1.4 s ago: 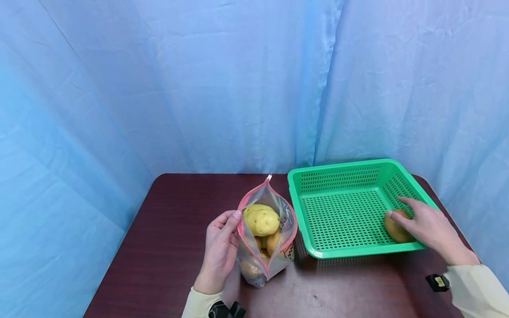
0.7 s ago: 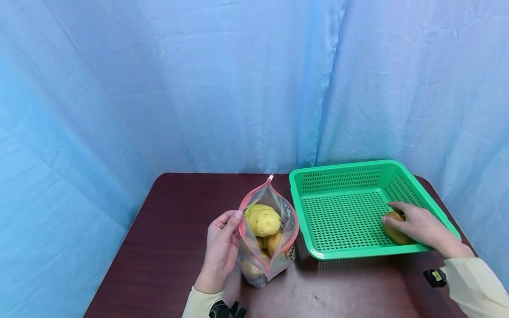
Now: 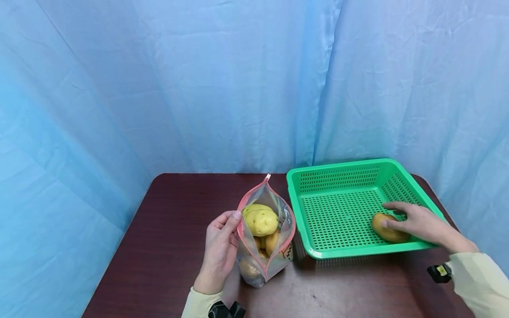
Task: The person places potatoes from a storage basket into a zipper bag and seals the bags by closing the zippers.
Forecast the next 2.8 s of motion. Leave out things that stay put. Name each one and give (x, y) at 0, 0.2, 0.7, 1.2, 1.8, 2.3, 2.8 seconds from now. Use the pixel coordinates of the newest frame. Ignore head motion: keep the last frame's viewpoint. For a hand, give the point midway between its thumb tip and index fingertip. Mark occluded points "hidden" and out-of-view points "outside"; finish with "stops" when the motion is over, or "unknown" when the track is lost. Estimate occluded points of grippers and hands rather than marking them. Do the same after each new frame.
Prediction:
brown potato: (391, 228) (391, 228) (390, 227) (389, 221) (381, 212) (363, 205) (345, 204)
right hand: (383, 213) (383, 214) (381, 218) (382, 213) (381, 204) (365, 198) (350, 197)

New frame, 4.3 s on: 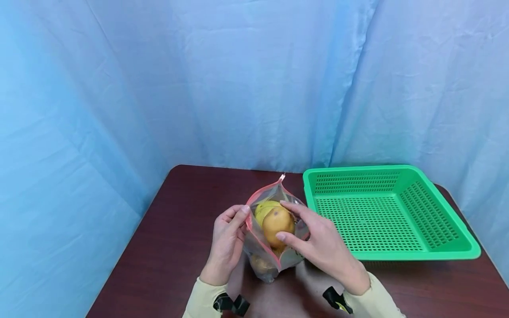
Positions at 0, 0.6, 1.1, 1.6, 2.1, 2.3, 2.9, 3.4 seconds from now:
clear zipper bag with red seal: (274, 235) (274, 233) (277, 237) (278, 237) (275, 234) (273, 231) (278, 221) (279, 224)
large yellow potato: (269, 215) (269, 215) (270, 224) (271, 223) (266, 225) (265, 223) (264, 220) (272, 227)
brown potato: (278, 226) (278, 237) (282, 247) (284, 247) (277, 253) (277, 248) (301, 219) (307, 214)
left hand: (253, 209) (247, 202) (250, 213) (270, 168) (265, 172) (258, 170) (228, 176) (231, 191)
right hand: (285, 217) (310, 210) (309, 205) (307, 206) (314, 227) (305, 266) (329, 215) (332, 203)

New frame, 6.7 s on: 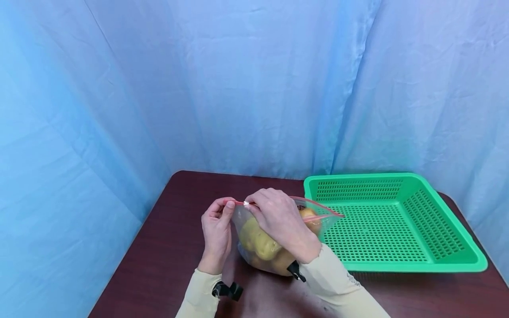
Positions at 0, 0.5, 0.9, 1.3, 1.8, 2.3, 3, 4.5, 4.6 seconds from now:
right hand: (251, 204) (256, 206) (257, 207) (262, 209) (267, 209) (272, 210) (278, 211) (289, 212) (290, 212)

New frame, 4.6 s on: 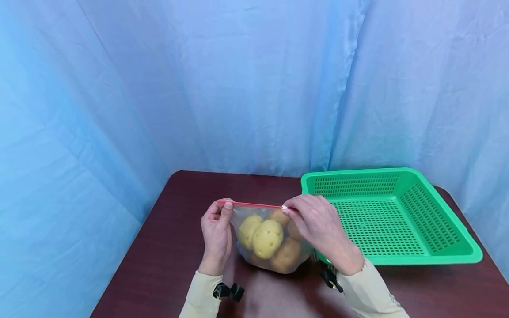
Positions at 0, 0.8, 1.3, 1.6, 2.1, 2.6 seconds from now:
right hand: (288, 210) (294, 209) (297, 210) (300, 210) (305, 211) (311, 212)

